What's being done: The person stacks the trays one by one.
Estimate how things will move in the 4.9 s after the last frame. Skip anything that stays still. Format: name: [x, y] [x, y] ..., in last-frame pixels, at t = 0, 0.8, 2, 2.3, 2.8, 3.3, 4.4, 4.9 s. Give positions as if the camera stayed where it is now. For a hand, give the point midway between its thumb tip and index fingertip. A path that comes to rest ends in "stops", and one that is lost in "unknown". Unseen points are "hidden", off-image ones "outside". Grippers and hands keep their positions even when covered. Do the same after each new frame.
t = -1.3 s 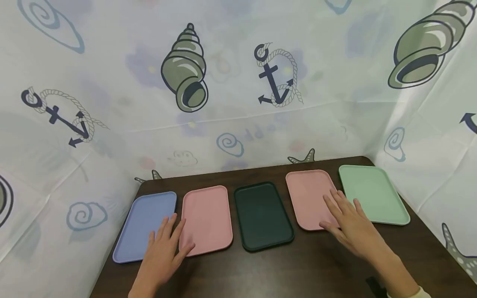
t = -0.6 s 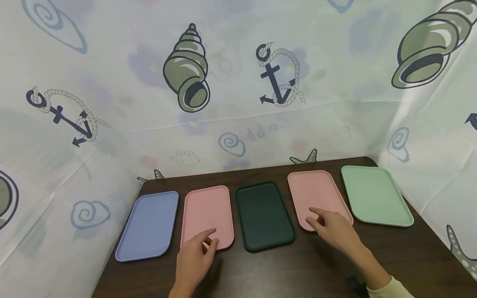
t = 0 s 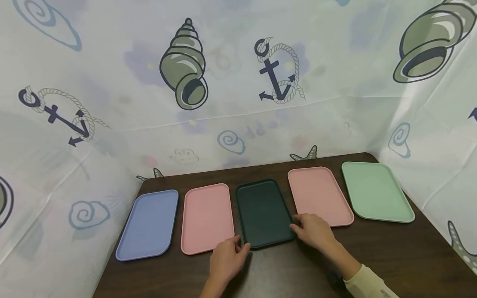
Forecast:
left hand: [239, 240] [241, 240] [235, 234] [235, 232] [235, 232] [237, 232] [203, 241] [174, 247]
right hand: [286, 222] [286, 226] [282, 225] [282, 223] [282, 223] [282, 223] [264, 225] [231, 234]

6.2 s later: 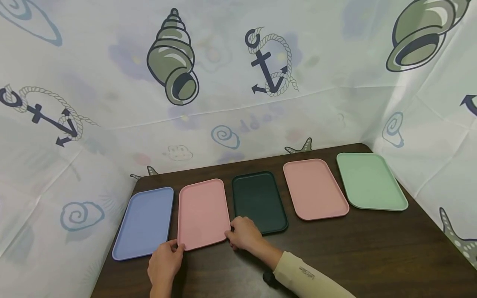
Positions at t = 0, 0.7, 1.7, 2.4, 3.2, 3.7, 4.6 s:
pink tray: [203, 214] [203, 215] [207, 215] [222, 201] [247, 200] [254, 200] [257, 202]
left hand: [174, 243] [173, 244] [179, 247] [196, 233] [222, 231] [228, 230] [231, 228]
right hand: [222, 235] [222, 234] [229, 223] [247, 212] [271, 214] [277, 215] [279, 217]

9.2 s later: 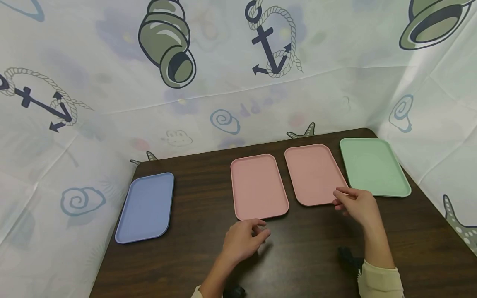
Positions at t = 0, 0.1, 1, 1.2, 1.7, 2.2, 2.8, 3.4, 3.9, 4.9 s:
pink tray: [316, 174] [316, 174] [316, 174] [316, 174] [316, 174] [318, 176] [320, 177] [321, 170] [313, 166] [279, 168]
left hand: [262, 227] [270, 226] [298, 209] [298, 206] [298, 205] [298, 204] [296, 203] [295, 201] [287, 202] [254, 207]
right hand: [329, 189] [335, 190] [342, 193] [341, 192] [340, 193] [344, 194] [346, 196] [349, 192] [340, 188] [308, 187]

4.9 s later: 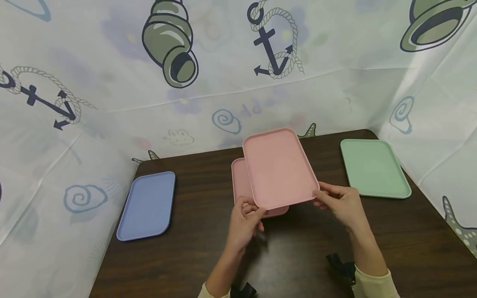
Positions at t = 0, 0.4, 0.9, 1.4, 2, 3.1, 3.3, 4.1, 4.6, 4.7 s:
pink tray: [279, 168] [268, 171] [260, 175] [257, 179] [256, 183] stops
left hand: [254, 207] [244, 210] [237, 212] [234, 215] stops
right hand: [308, 188] [296, 190] [285, 193] [280, 198] [277, 201] stops

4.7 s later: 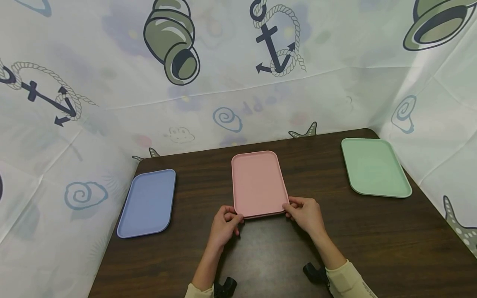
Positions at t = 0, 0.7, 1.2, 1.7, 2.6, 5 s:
left hand: [233, 213] [234, 213] [234, 213] [233, 215] [248, 215] [344, 186]
right hand: [278, 202] [280, 202] [280, 203] [282, 203] [331, 197] [400, 189]

